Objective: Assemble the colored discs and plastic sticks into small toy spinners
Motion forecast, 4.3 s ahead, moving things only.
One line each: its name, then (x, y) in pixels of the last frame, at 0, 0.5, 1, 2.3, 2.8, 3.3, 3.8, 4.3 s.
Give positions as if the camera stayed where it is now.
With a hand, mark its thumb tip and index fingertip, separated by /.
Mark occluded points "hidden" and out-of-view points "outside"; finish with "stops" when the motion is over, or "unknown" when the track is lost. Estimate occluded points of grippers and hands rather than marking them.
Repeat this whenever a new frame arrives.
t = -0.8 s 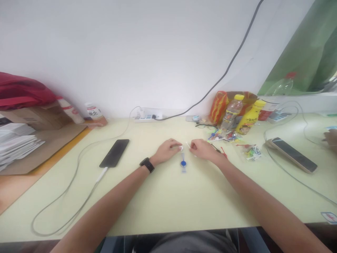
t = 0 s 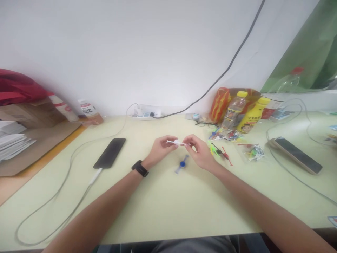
white disc: (177, 142) (179, 144) (179, 145) (178, 141) (174, 142) (175, 146) (176, 151) (172, 142)
white plastic stick: (176, 143) (177, 145) (178, 146) (177, 143) (175, 146) (177, 150) (177, 152) (172, 143)
left hand: (179, 147)/(179, 140) (182, 147)/(181, 143) (182, 147)/(180, 145) (177, 143)/(178, 140) (174, 142)/(173, 142) (176, 146)/(173, 147) (177, 149)/(174, 150) (171, 141)/(171, 140)
right hand: (185, 145)/(183, 144) (185, 146)/(184, 148) (186, 146)/(184, 148) (193, 137)/(203, 157) (200, 130)/(199, 151) (199, 130)/(199, 150) (198, 131)/(199, 149) (181, 159)/(190, 161)

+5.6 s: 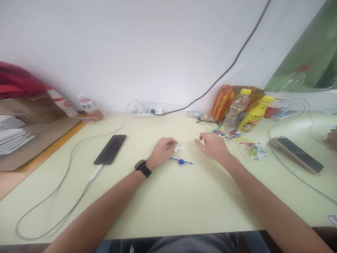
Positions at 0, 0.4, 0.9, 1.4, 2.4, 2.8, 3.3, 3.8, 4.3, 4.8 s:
white disc: (175, 149) (179, 154) (171, 164) stops
white plastic stick: (177, 148) (180, 155) (172, 164) stops
green toy spinner: hidden (214, 146) (183, 152) (176, 157) stops
black toy spinner: hidden (219, 149) (189, 153) (182, 157) stops
yellow toy spinner: hidden (212, 151) (205, 156) (194, 163) stops
red toy spinner: hidden (228, 154) (217, 156) (205, 159) (201, 163) stops
clear plastic bag: hidden hidden hidden hidden hidden (214, 128) (207, 118) (187, 129) (183, 129) (180, 130)
left hand: (177, 145)/(178, 145) (180, 149)/(179, 148) (178, 141)/(180, 141) (182, 147)/(185, 148) (179, 144)/(184, 149) (178, 142)/(183, 146) (176, 140)/(172, 130) (179, 144)/(176, 130) (173, 136)/(172, 134) (173, 134)/(170, 128)
right hand: (196, 141)/(200, 142) (214, 138)/(220, 143) (186, 157)/(187, 157) (197, 140)/(207, 148) (208, 125)/(208, 123) (209, 126)/(208, 124) (208, 115)/(205, 107) (200, 124)/(195, 124) (203, 129)/(201, 126) (195, 129)/(190, 124)

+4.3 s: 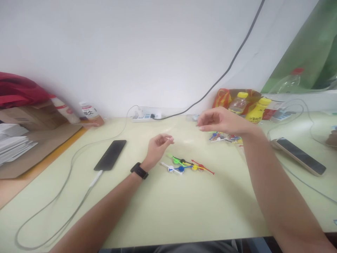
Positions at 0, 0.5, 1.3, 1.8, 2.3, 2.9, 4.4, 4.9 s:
clear plastic bag: (183, 134) (180, 134) (188, 123) (189, 128) (179, 133) (178, 134) (182, 145) (185, 146)
left hand: (173, 140)/(172, 138) (173, 138)/(170, 133) (171, 109)/(181, 114) (173, 116)/(177, 121) (168, 133)/(169, 131) (168, 132)/(168, 133) (183, 155)/(190, 151) (191, 149)/(192, 157)
right hand: (201, 133)/(200, 130) (194, 133)/(189, 128) (213, 107)/(181, 121) (205, 111)/(174, 126) (204, 114)/(180, 132) (203, 116)/(181, 133) (198, 137)/(180, 151) (197, 124)/(178, 158)

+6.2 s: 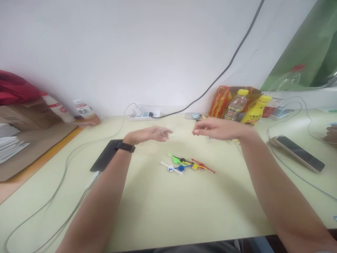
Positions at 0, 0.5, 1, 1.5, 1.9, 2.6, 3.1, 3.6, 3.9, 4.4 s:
green toy spinner: (176, 160) (176, 160) (176, 160) (176, 160) (176, 160) (176, 160) (180, 135) (189, 115) (183, 125) (184, 127)
black toy spinner: (183, 160) (182, 160) (193, 132) (191, 118) (187, 127) (159, 140) (158, 142) (163, 141) (165, 140) (167, 140)
clear plastic bag: (176, 132) (158, 125) (170, 128) (178, 130) (178, 131) (166, 135) (167, 136) (173, 133) (176, 131) (179, 131)
left hand: (167, 140)/(173, 134) (154, 116)/(168, 120) (171, 135)/(173, 122) (175, 136)/(181, 128) (177, 137)/(185, 128) (167, 134)/(174, 128) (168, 134)/(174, 129) (171, 134)/(180, 127) (175, 133)/(183, 124) (176, 134)/(184, 125)
right hand: (198, 136)/(195, 138) (183, 160)/(179, 160) (191, 129)/(187, 124) (194, 112)/(199, 110) (188, 121)/(191, 120) (181, 152)/(179, 152) (181, 127)/(179, 127) (194, 108)/(197, 110) (187, 120)/(189, 121) (196, 123)/(194, 124)

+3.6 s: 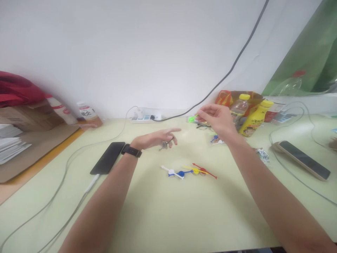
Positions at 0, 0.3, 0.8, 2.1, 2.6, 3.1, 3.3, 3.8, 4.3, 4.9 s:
blue toy spinner: (181, 174) (181, 174) (181, 174) (181, 174) (181, 174) (180, 170) (183, 152) (198, 121) (196, 123) (194, 122)
white disc: (171, 171) (171, 171) (171, 171) (171, 171) (171, 171) (170, 170) (175, 145) (196, 109) (191, 115) (191, 119)
white plastic stick: (172, 172) (172, 172) (172, 172) (172, 172) (172, 172) (169, 168) (174, 144) (196, 109) (191, 114) (191, 118)
green toy spinner: (191, 119) (185, 129) (186, 131) (178, 141) (172, 140) (168, 135) (169, 135) (185, 140) stops
black toy spinner: (164, 145) (167, 143) (169, 144) (173, 145) (168, 144) (165, 138) (167, 138) (184, 141) stops
clear plastic bag: (175, 137) (177, 135) (180, 135) (181, 138) (170, 137) (168, 130) (169, 130) (186, 131) stops
left hand: (173, 138)/(181, 131) (176, 137)/(184, 127) (177, 137)/(186, 129) (175, 134)/(188, 131) (170, 126)/(178, 132) (170, 130)/(169, 130) (174, 133)/(172, 131) (195, 147)/(185, 139) (193, 147)/(190, 140) (193, 147)/(190, 138)
right hand: (196, 112)/(198, 114) (189, 124)/(191, 125) (197, 127)/(196, 128) (193, 127)/(191, 128) (181, 171)/(181, 165) (179, 170)/(181, 173) (181, 150)/(182, 153) (197, 114)/(198, 116) (195, 119)/(195, 120) (198, 115)/(199, 116)

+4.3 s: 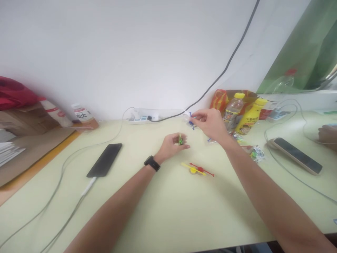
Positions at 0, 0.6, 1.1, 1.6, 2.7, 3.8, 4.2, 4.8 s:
blue toy spinner: (192, 122) (190, 122) (186, 129) (191, 142) (191, 141) (186, 138) (187, 140) (188, 141)
white disc: (187, 115) (187, 119) (185, 122) hidden (184, 142) (179, 143) stops
white plastic stick: (187, 114) (187, 118) (185, 122) hidden (184, 138) (180, 141) stops
green toy spinner: (181, 141) (180, 140) (180, 140) (186, 143) (188, 143) (183, 143) (185, 144) (185, 144)
yellow toy spinner: (193, 170) (193, 170) (193, 170) (193, 170) (193, 170) (187, 157) (192, 127) (183, 140)
clear plastic bag: (182, 131) (182, 131) (182, 133) (191, 133) (188, 137) (184, 136) stops
right hand: (191, 119)/(191, 120) (194, 114)/(195, 116) (188, 122)/(188, 125) (197, 114)/(196, 114) (190, 126)/(186, 127) (192, 165)/(196, 162) (190, 126)/(193, 130) (187, 126)/(186, 127)

